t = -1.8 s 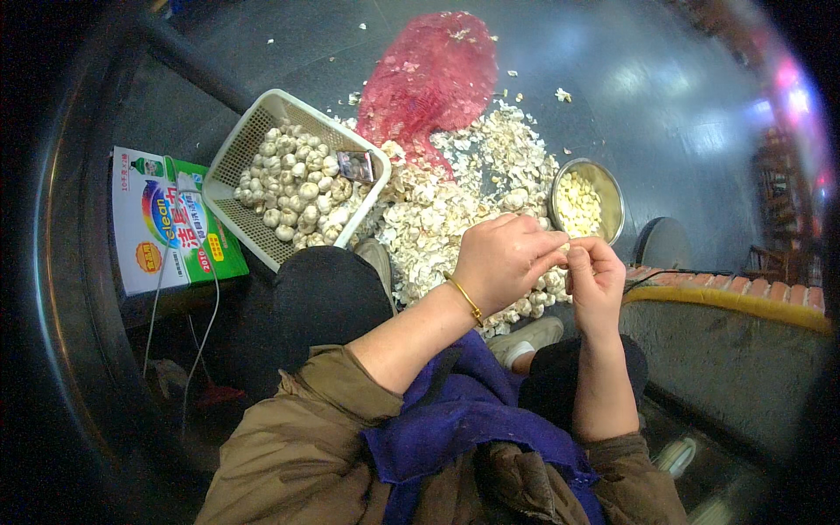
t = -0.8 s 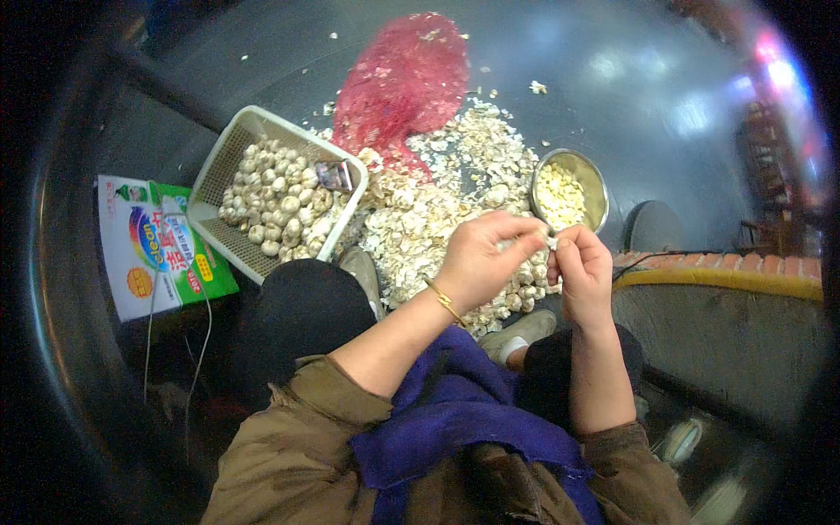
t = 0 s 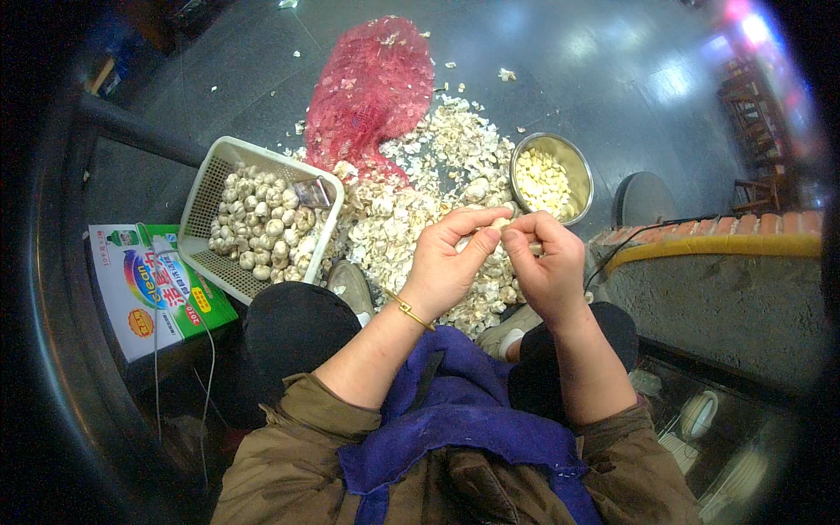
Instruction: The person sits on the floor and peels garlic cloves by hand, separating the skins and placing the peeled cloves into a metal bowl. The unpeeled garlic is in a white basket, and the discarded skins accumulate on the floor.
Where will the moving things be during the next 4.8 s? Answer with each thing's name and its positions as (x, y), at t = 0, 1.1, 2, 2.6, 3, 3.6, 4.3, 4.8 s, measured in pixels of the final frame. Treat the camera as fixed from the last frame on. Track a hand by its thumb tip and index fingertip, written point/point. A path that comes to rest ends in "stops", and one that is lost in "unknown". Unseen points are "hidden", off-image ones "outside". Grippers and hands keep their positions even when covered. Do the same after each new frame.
left hand: (499, 232)/(506, 211) (500, 241)/(503, 222) (492, 224)/(493, 211) (505, 237)/(500, 230) (506, 236)/(500, 232) (502, 241)/(497, 232) (501, 236)/(496, 228) (501, 236)/(497, 225)

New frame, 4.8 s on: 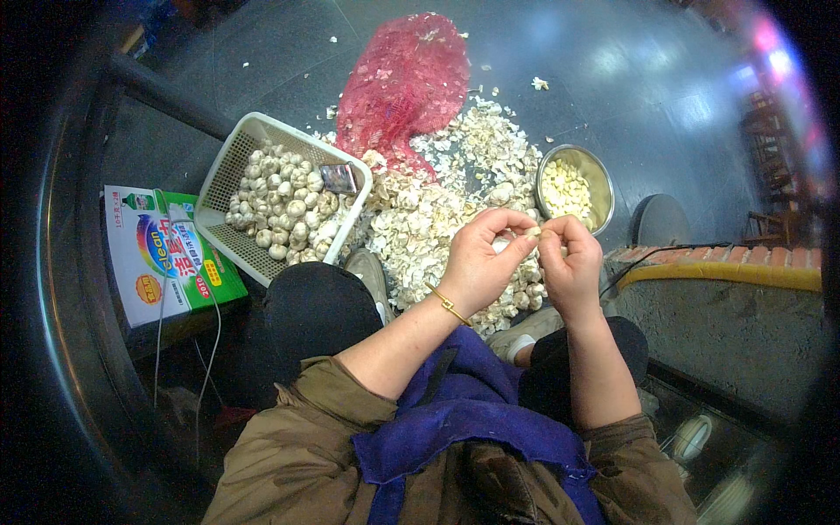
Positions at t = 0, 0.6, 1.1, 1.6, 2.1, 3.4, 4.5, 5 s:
garlic clove: (534, 232) (526, 214) (535, 229) (537, 231) (536, 232) (533, 236) (532, 235) (529, 218)
left hand: (532, 239)/(529, 228) (523, 223)/(526, 211) (534, 237)/(531, 224) (534, 240)/(530, 227) (534, 239)/(529, 227) (528, 243)/(528, 233) (528, 243)/(527, 235) (524, 230)/(524, 215)
right hand: (545, 234)/(543, 236) (569, 220)/(561, 224) (539, 236)/(541, 232) (540, 238)/(539, 236) (540, 238)/(540, 242) (542, 238)/(541, 232) (540, 235)/(538, 230) (541, 227)/(538, 225)

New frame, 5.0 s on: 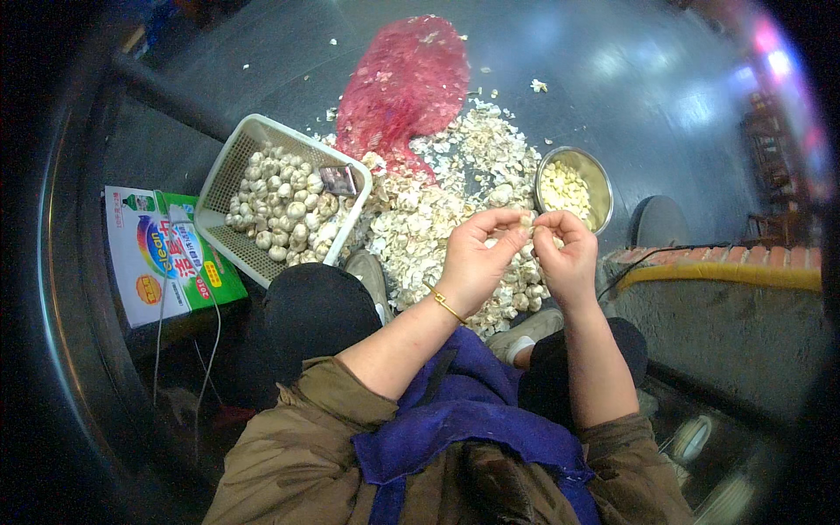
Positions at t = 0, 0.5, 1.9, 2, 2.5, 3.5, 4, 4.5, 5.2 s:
garlic clove: (528, 219) (515, 213) (530, 228) (529, 228) (531, 233) (531, 234) (533, 234) (533, 236) (518, 235)
left hand: (523, 231)/(523, 217) (509, 218)/(512, 205) (522, 231)/(529, 221) (522, 232)/(530, 221) (524, 238)/(528, 222) (525, 236)/(526, 228) (531, 235)/(532, 230) (530, 236)/(532, 231) (518, 238)/(517, 228)

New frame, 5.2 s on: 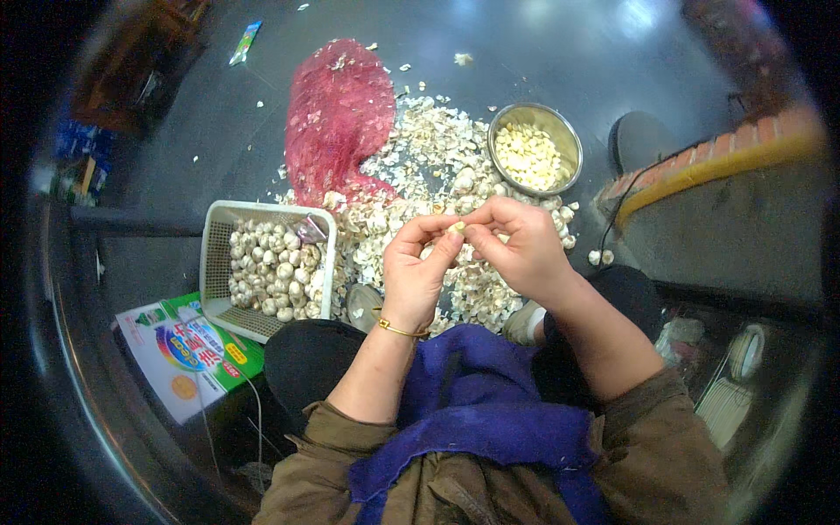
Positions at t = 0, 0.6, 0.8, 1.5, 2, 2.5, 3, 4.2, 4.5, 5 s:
garlic clove: (457, 228) (453, 229) (437, 224) (448, 227) (471, 233) (481, 217) (486, 217) (484, 222) (459, 206) (466, 208)
left hand: (457, 232)/(456, 220) (447, 232)/(446, 220) (431, 229)/(432, 219) (441, 232)/(446, 212) (464, 235)/(470, 221) (475, 223)/(478, 211) (484, 225)/(483, 215) (479, 234)/(476, 221) (462, 213)/(459, 198) (469, 216)/(466, 200)
right hand: (469, 229)/(470, 229) (468, 227)/(466, 233) (470, 224)/(470, 227) (466, 229)/(464, 223) (476, 233)/(483, 234) (491, 214)/(491, 215) (493, 207)/(491, 211) (499, 212)/(498, 217) (511, 189)/(512, 202) (502, 201)/(499, 203)

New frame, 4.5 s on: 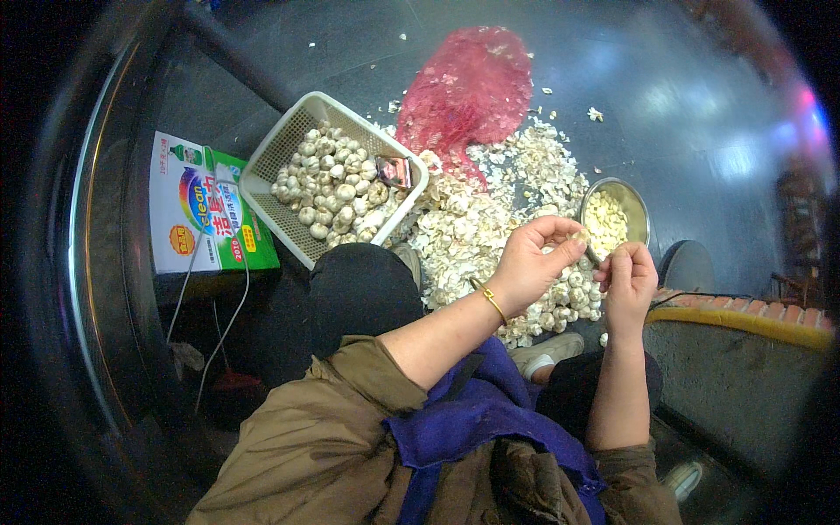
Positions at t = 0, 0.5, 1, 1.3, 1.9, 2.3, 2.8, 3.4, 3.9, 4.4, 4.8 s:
garlic clove: (581, 236) (581, 241) (582, 247) (580, 252) (594, 252) hidden hidden hidden hidden hidden hidden
left hand: (583, 243)/(582, 231) (582, 249)/(584, 234) (577, 249)/(587, 239) (573, 252)/(584, 244) (575, 250)/(578, 237) (580, 247)/(581, 255) (580, 245)/(580, 247) (575, 244)/(581, 249) (576, 246)/(585, 251) (571, 240)/(580, 238) (575, 245)/(578, 245)
right hand: (618, 248)/(613, 258) (606, 252)/(602, 252) (589, 261)/(591, 249) (580, 261)/(586, 250) (592, 261)/(598, 251) (582, 262)/(591, 251) (585, 263)/(591, 253) (582, 264)/(585, 257) (588, 264)/(591, 260) (584, 265)/(586, 256) (582, 266)/(582, 257)

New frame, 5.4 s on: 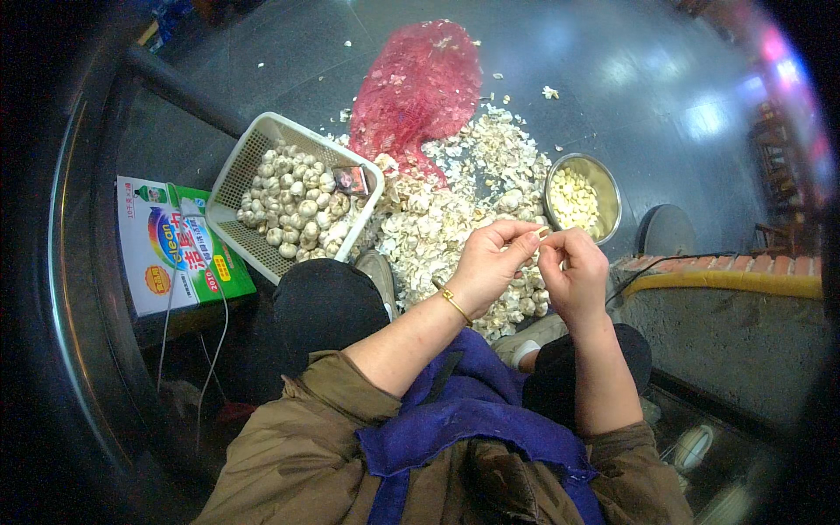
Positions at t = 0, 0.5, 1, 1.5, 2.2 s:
right hand: (546, 246)/(548, 243) (572, 233)/(571, 233) (541, 249)/(545, 234) (542, 246)/(542, 235) (540, 245)/(540, 243)

